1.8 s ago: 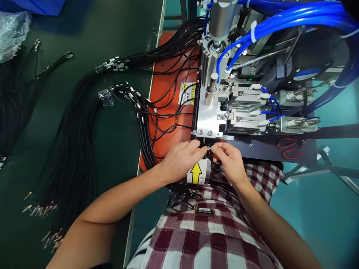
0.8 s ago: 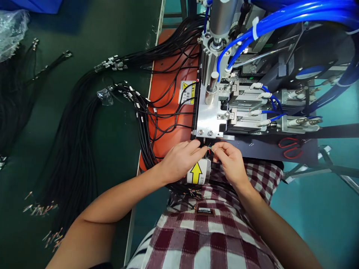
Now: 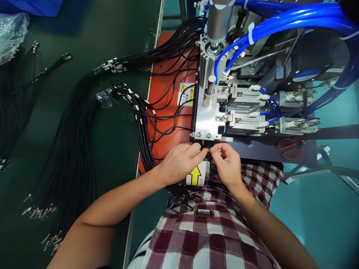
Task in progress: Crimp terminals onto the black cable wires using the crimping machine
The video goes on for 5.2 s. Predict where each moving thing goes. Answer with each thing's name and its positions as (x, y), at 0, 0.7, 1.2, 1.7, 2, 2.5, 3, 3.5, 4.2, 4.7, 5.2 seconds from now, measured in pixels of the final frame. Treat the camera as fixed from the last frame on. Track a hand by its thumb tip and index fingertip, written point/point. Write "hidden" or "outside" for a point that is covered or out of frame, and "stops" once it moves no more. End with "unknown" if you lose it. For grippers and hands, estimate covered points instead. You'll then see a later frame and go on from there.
left hand: (201, 156)/(204, 151) (199, 156)/(205, 150) (199, 157)/(203, 152) (199, 157)/(203, 151) (198, 159)/(204, 151) (192, 162)/(204, 151) (195, 162)/(205, 150) (198, 160)/(205, 149) (194, 163)/(202, 150) (195, 161)/(205, 148) (197, 160)/(202, 148)

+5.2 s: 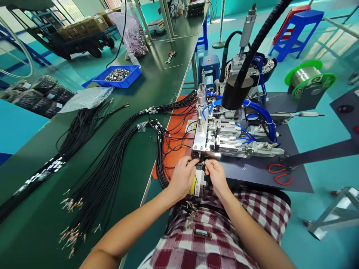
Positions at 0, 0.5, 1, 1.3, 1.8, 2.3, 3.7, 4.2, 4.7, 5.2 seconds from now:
black cable with stripped coloured wire ends: hidden hidden hidden hidden (160, 165) (168, 163) stops
left hand: (194, 168)/(198, 161) (184, 171)/(185, 159) (185, 159)/(188, 149) (179, 166)/(186, 164) (169, 183)/(173, 187) (192, 179)/(193, 181) (202, 166)/(206, 163) (202, 162)/(201, 168) stops
right hand: (206, 159)/(206, 165) (209, 158)/(207, 165) (221, 169)/(218, 174) (226, 172)/(223, 178) (226, 172)/(223, 178) (205, 176)/(206, 175) (209, 168)/(209, 170) (205, 171)/(206, 176) (203, 171)/(204, 176) (207, 165)/(205, 169)

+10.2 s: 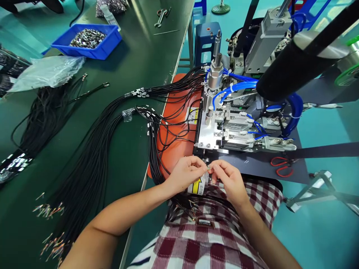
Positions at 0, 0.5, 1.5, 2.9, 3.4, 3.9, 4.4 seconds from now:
left hand: (212, 167)/(206, 172) (211, 167)/(207, 170) (198, 164)/(204, 159) stops
right hand: (212, 165)/(209, 169) (211, 167)/(211, 172) (210, 158)/(210, 163) stops

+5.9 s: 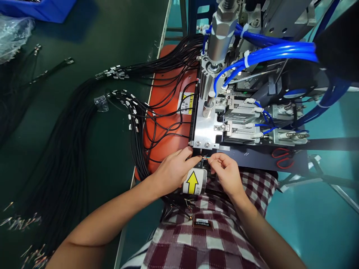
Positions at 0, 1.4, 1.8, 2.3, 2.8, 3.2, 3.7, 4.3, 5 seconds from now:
left hand: (194, 164)/(200, 157) (195, 164)/(200, 158) (194, 163)/(201, 158) (195, 164)/(200, 159) (197, 167)/(202, 159) (197, 167)/(205, 159) (194, 165)/(205, 159) (193, 165)/(205, 159) (173, 169)/(180, 155)
right hand: (209, 158)/(210, 162) (210, 155)/(208, 160) (208, 154)/(208, 160) (208, 156)/(209, 161) (210, 154)/(208, 160) (209, 154)/(208, 159) (210, 156)/(208, 162) (209, 155)/(208, 160) (221, 154)/(213, 157)

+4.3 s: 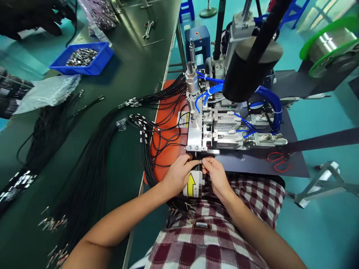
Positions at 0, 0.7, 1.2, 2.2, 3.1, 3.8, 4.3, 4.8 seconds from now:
left hand: (190, 167)/(200, 162) (174, 173)/(180, 160) (174, 154)/(182, 148) (142, 246)/(143, 244) (139, 250)/(139, 251) (137, 251)/(133, 258) stops
right hand: (203, 158)/(203, 163) (214, 157)/(209, 161) (224, 169)/(221, 171) (239, 190)/(238, 188) (242, 198)/(241, 194) (239, 197)/(239, 193) (237, 196)/(237, 191) (241, 196)/(240, 190)

